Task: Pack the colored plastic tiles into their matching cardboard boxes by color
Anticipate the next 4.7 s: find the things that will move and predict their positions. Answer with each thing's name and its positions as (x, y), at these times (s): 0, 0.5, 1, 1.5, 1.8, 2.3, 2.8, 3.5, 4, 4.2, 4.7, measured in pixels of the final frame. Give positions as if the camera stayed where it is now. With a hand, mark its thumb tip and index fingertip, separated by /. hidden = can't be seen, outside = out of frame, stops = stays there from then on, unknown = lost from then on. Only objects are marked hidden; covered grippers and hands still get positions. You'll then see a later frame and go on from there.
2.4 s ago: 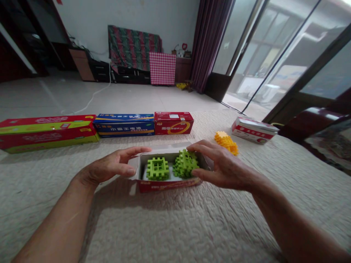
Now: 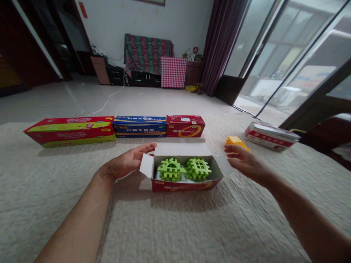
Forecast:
left hand: (147, 165)/(156, 145) (155, 161)/(154, 136) (155, 163)/(159, 134) (145, 155)/(154, 147) (151, 160)/(157, 153) (157, 164)/(157, 159) (150, 176)/(163, 158) (152, 178)/(163, 163) (156, 173)/(164, 161) (156, 171)/(164, 161) (156, 176)/(164, 163)
right hand: (226, 158)/(224, 149) (211, 162)/(206, 151) (211, 163)/(210, 153) (212, 161)/(208, 153) (212, 160)/(208, 154) (216, 169)/(217, 159) (213, 171)/(214, 169) (212, 174)/(215, 175) stops

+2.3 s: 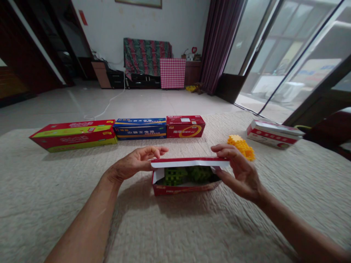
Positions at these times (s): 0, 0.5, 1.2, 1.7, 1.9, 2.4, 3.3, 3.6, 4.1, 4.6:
left hand: (158, 166)/(157, 161) (150, 177)/(163, 159) (152, 179)/(164, 164) (156, 174)/(164, 162) (156, 173)/(164, 162) (156, 177)/(164, 164) (160, 176)/(164, 170) (152, 152)/(156, 146) (156, 154)/(153, 161) (165, 170)/(168, 167)
right hand: (217, 169)/(217, 158) (213, 171)/(214, 168) (213, 174)/(215, 175) (213, 174)/(215, 174) (213, 173)/(215, 174) (213, 174)/(215, 174) (211, 181)/(212, 176) (204, 183)/(202, 177) (203, 180)/(200, 172) (221, 180)/(218, 167)

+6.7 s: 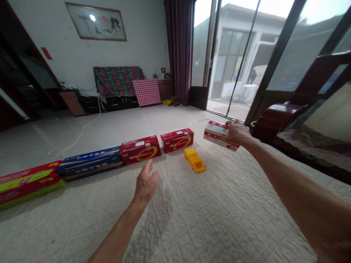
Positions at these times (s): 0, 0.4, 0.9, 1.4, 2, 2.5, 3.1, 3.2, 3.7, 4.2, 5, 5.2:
white and red cardboard box: (221, 135) (168, 180) (168, 177) (168, 177) (155, 189) (152, 191) (146, 194) (149, 194) (153, 195) (142, 202) (145, 193) (144, 192)
left hand: (155, 172)/(152, 160) (143, 182)/(142, 170) (154, 186)/(151, 170) (155, 189)/(153, 171) (132, 173)/(134, 180) (128, 174)/(124, 165) (118, 171)/(119, 163) (119, 170)/(121, 163) (147, 191)/(143, 171) (120, 201)/(135, 180) (109, 194)/(125, 179) (113, 195)/(129, 180)
right hand: (219, 137)/(224, 128) (180, 184)/(171, 170) (189, 175)/(179, 165) (186, 172)/(179, 163) (169, 173)/(174, 157) (171, 178)/(170, 177) (165, 190)/(163, 173) (166, 189)/(164, 174) (177, 172)/(174, 165) (166, 184)/(174, 187) (169, 180)/(172, 189) (166, 180)/(168, 188)

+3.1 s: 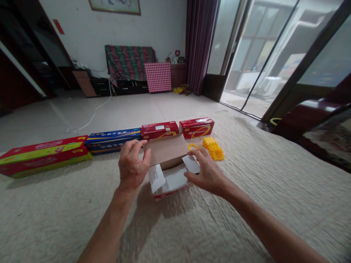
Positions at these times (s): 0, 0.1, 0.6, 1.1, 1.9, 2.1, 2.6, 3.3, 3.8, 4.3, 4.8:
white and red cardboard box: (173, 174) (173, 174) (178, 175) (168, 180) (169, 173) (168, 172) (168, 173) (169, 175) (163, 177) stops
yellow square frame tile: (193, 147) (193, 147) (193, 147) (193, 147) (193, 147) (193, 147) (192, 147) (197, 133) (157, 173) (157, 180) (158, 180)
left hand: (147, 149)/(146, 142) (149, 149)/(150, 142) (174, 171)/(169, 152) (149, 176)/(161, 160) (138, 169)/(150, 158) (142, 170)/(154, 160) (140, 173)/(152, 160) (139, 177)/(153, 162) (140, 180)/(156, 164) stops
right hand: (190, 172)/(187, 157) (191, 172)/(188, 158) (203, 157)/(198, 151) (192, 167)/(197, 171) (194, 164)/(196, 172) (190, 164)/(191, 172) (194, 149)/(192, 148) (193, 135)/(196, 132) (157, 176)/(158, 172) (164, 165)/(172, 171) (167, 184)/(166, 180)

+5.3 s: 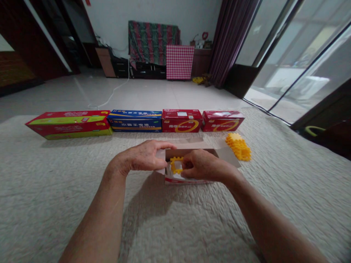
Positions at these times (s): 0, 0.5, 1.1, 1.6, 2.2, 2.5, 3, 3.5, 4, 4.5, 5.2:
yellow square frame tile: hidden hidden (242, 151) (246, 153) (195, 156) (184, 159) (180, 164) stops
yellow square frame tile: hidden hidden hidden hidden hidden hidden hidden hidden (242, 151) (242, 152) (236, 169)
left hand: (163, 163)/(178, 152) (168, 151)/(172, 140) (150, 135)/(149, 133) (139, 143)/(140, 148) (144, 142)/(145, 150) (145, 142)/(145, 151) (144, 144)/(145, 151) (168, 199)/(169, 197) (197, 216)/(200, 220) (195, 210)/(199, 214) (191, 214)/(191, 221)
right hand: (187, 173)/(188, 176) (247, 130)/(243, 134) (237, 154)/(247, 150) (240, 152)/(252, 150) (188, 163)/(199, 157) (178, 164)/(189, 160) (223, 144)/(230, 152) (258, 155)/(254, 153) (236, 152)/(246, 145) (238, 154)/(245, 148) (233, 172)/(235, 160)

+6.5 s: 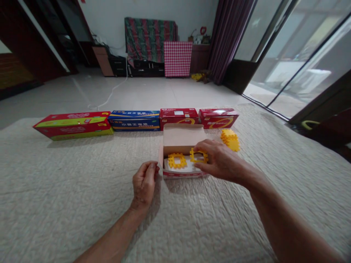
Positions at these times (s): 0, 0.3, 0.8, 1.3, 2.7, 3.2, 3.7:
yellow square frame tile: (199, 156) (194, 161) stops
solid yellow square tile: (233, 144) (233, 144) (233, 144) (233, 144) (236, 146) (229, 160) (232, 155)
left hand: (154, 165)/(157, 166) (148, 164)/(152, 164) (162, 166)/(167, 160) (158, 165)/(164, 159) (162, 162)/(168, 160) stops
right hand: (197, 163)/(195, 154) (208, 150)/(206, 145) (220, 156)/(218, 158) (211, 157)/(211, 162) (229, 148)/(237, 141) (231, 166)/(222, 156) (233, 160)/(231, 153)

